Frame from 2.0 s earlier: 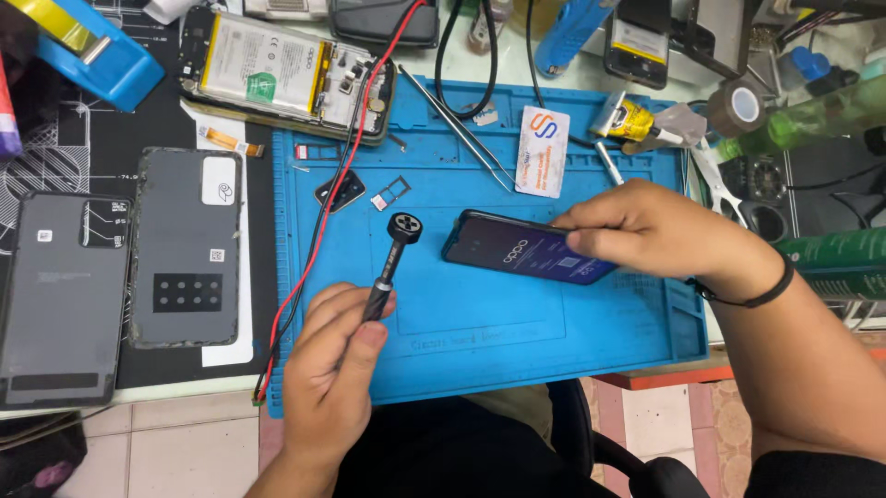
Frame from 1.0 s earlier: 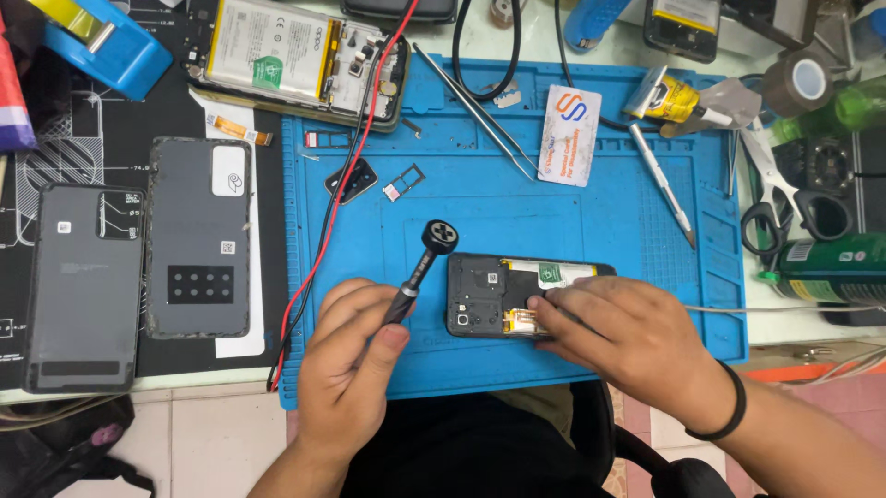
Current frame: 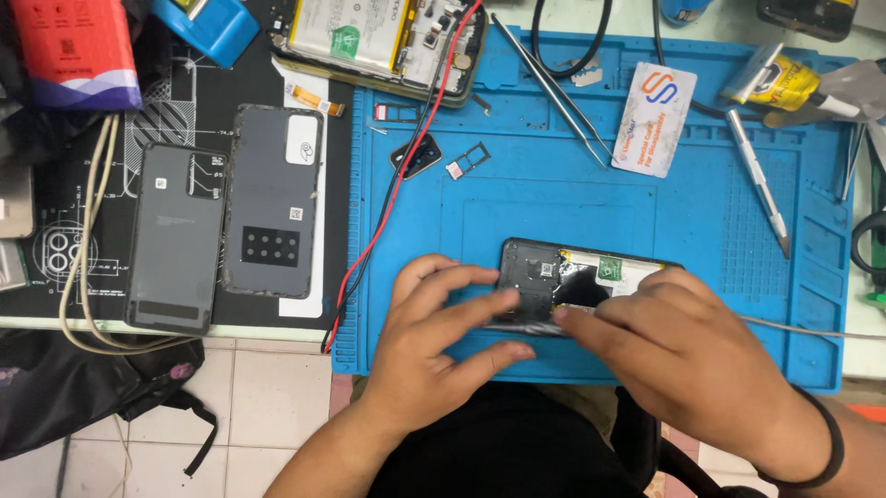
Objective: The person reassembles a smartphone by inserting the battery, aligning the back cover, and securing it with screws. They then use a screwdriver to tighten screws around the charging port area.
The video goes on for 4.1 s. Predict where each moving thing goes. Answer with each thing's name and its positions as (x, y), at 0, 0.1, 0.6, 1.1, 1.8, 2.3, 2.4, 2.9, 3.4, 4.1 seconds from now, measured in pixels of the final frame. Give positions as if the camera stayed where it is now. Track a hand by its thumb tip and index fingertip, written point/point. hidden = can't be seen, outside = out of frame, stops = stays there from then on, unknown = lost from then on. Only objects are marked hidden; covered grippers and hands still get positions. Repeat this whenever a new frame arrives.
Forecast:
grey precision screwdriver: (556, 328) (571, 321) (598, 333) (590, 357) (652, 319) (618, 294) (639, 299) (647, 316) (628, 333) (635, 309)
left hand: (522, 356)/(508, 304) (507, 351)/(484, 290) (507, 339)/(497, 322) (501, 366)/(497, 349) (536, 360)/(508, 236) (546, 347)/(508, 222) (539, 334)/(493, 219) (530, 327)/(459, 222) (521, 349)/(468, 237) (558, 374)/(511, 230)
right hand: (596, 348)/(557, 313) (607, 346)/(587, 304) (621, 351)/(612, 321) (611, 371)/(601, 345) (697, 354)/(691, 319) (663, 332)/(650, 299) (677, 317)/(670, 290) (681, 325)/(681, 303) (652, 339)/(646, 322) (664, 333)/(671, 309)

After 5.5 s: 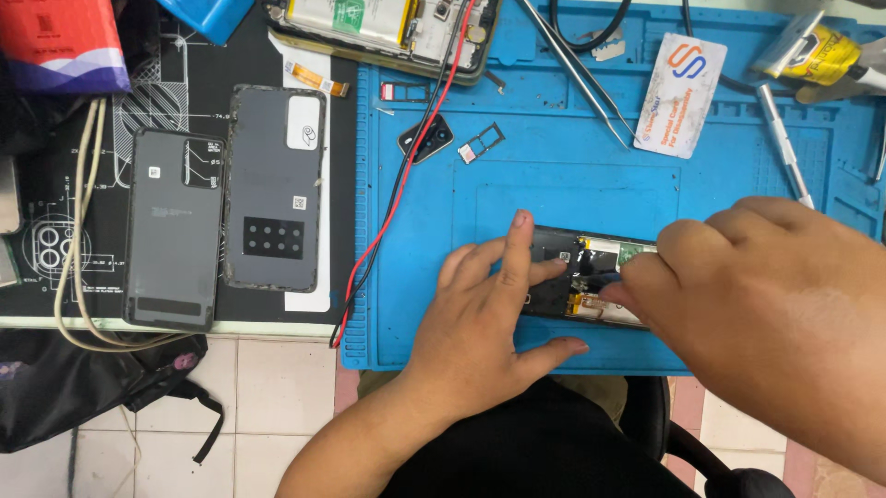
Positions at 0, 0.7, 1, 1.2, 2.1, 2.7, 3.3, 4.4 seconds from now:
grey precision screwdriver: (604, 281) (596, 271) (648, 235) (508, 147) (642, 262) (668, 299) (592, 309) (647, 314)
left hand: (580, 349)/(519, 215) (576, 348)/(513, 211) (580, 346)/(518, 212) (578, 343)/(524, 212) (525, 320)/(427, 204) (552, 355)/(438, 204) (540, 324)/(474, 204) (540, 347)/(531, 331)
right hand: (636, 304)/(676, 291) (646, 322)/(636, 283) (632, 263)/(655, 235) (524, 180)/(550, 141) (678, 278)/(679, 246) (691, 322)/(699, 286) (621, 345)/(615, 320) (676, 322)/(679, 302)

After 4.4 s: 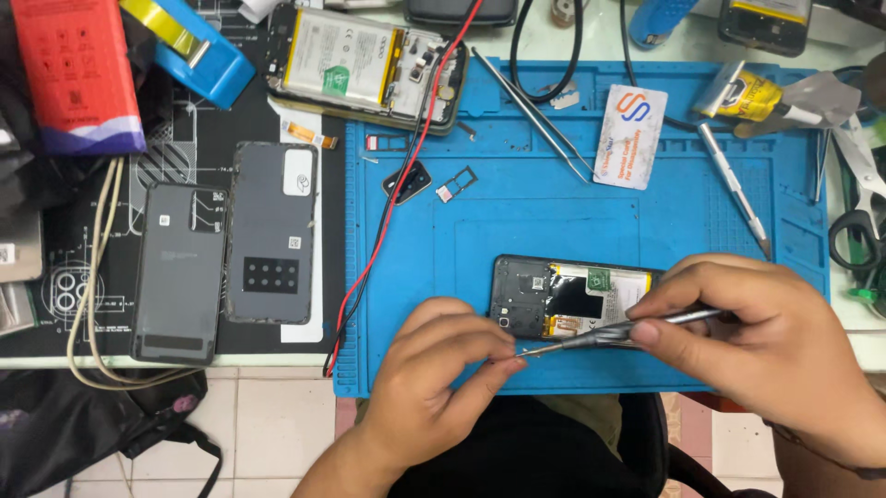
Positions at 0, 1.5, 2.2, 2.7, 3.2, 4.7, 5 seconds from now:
grey precision screwdriver: (617, 332) (540, 342) (543, 341) (544, 341) hidden (614, 341) (622, 334)
left hand: (517, 366)/(507, 351) (530, 348)/(469, 246) (533, 343)/(474, 249) (530, 345)/(476, 253) (532, 344)/(473, 252) (525, 364)/(525, 334) (515, 351)/(523, 329)
right hand: (644, 339)/(645, 320) (593, 361)/(568, 349) (615, 369)/(578, 342) (609, 366)/(602, 347) (601, 380)/(579, 348) (623, 336)/(632, 329) (638, 329)/(641, 323)

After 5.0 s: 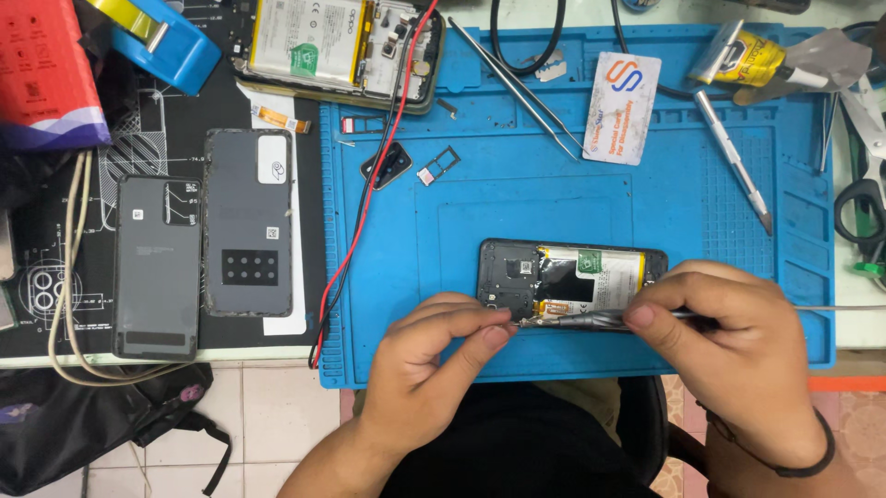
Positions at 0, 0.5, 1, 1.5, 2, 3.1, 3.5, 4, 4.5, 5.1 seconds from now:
grey precision screwdriver: (612, 318) (592, 321) (582, 322) (580, 323) (609, 320) (552, 252) (505, 259) (519, 251) hidden hidden
left hand: (500, 338)/(509, 316) (486, 336)/(492, 319) (484, 336)/(490, 320) (476, 339)/(482, 322) (505, 346)/(505, 327) (518, 333)/(423, 216) (516, 333)/(428, 217) (518, 330)/(431, 217) (516, 328)/(441, 224) (517, 327)/(441, 220)
right hand: (629, 312)/(633, 306) (603, 316)/(610, 310) (594, 317)/(601, 312) (595, 318)/(599, 312) (634, 309)/(641, 296) (560, 265)/(568, 244) (529, 280)/(537, 249) (549, 265)/(603, 244) (560, 279)/(538, 245) (569, 291)/(545, 248)

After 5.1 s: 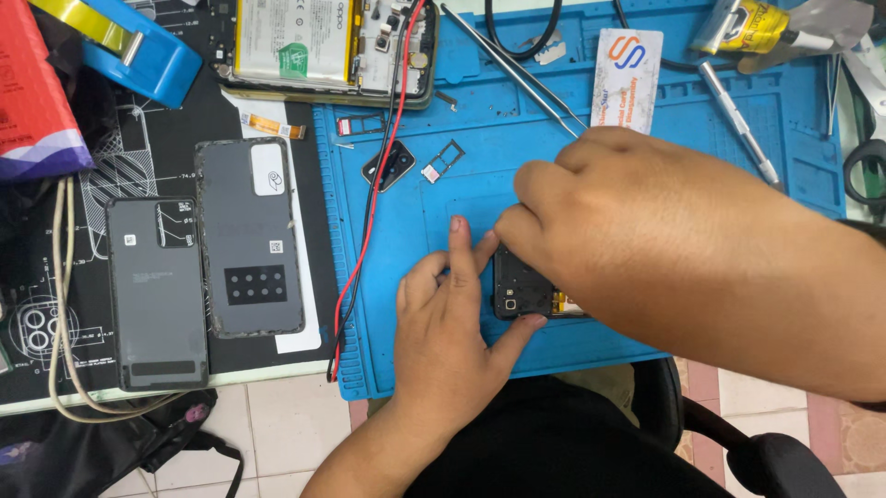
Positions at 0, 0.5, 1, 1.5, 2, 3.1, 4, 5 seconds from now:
grey precision screwdriver: hidden (543, 254) (601, 287) (617, 290) (599, 307) (564, 228) hidden hidden
left hand: (538, 320)/(454, 219) (537, 327)/(450, 222) (528, 325)/(508, 294) (487, 307)/(499, 290) (486, 325)/(499, 311) (556, 347)/(430, 228) (541, 324)/(442, 225) (542, 324)/(444, 226)
right hand: (594, 281)/(567, 239) (566, 279)/(591, 246) (625, 297)/(634, 275) (633, 295)/(640, 281) (603, 310)/(611, 300) (583, 249)/(597, 220) (554, 252)/(602, 217) (589, 282)/(558, 231)

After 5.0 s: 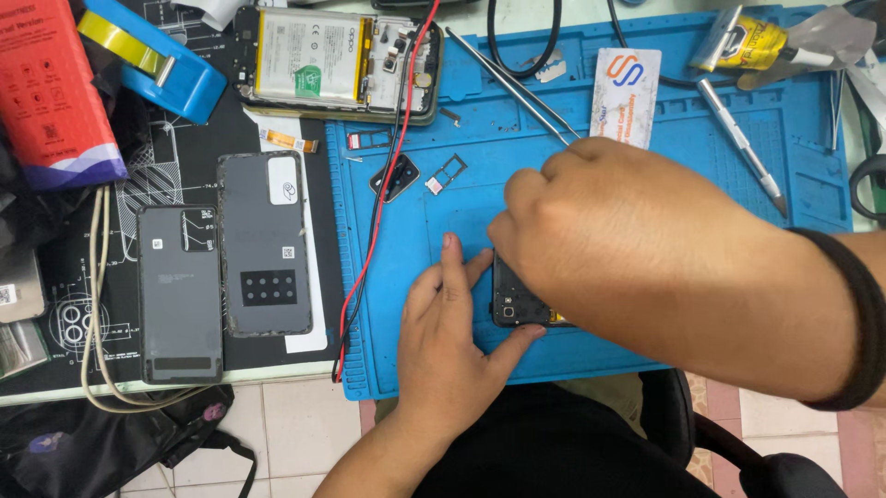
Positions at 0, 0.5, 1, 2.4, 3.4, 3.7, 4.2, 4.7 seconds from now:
grey precision screwdriver: hidden (588, 275) (610, 291) (625, 330) (662, 286) (634, 240) (582, 241) (562, 249)
left hand: (539, 332)/(444, 235) (532, 333)/(512, 298) (554, 322)/(542, 298) (520, 355)/(518, 342) (542, 361)/(465, 254) (530, 333)/(456, 227) (528, 334)/(460, 233) (535, 330)/(479, 230)
right hand: (582, 291)/(552, 241) (588, 262)/(641, 257) (611, 283)/(648, 286) (638, 326)/(645, 327) (679, 309)/(701, 281) (645, 260)/(664, 236) (608, 267)/(626, 242) (591, 258)/(638, 232)

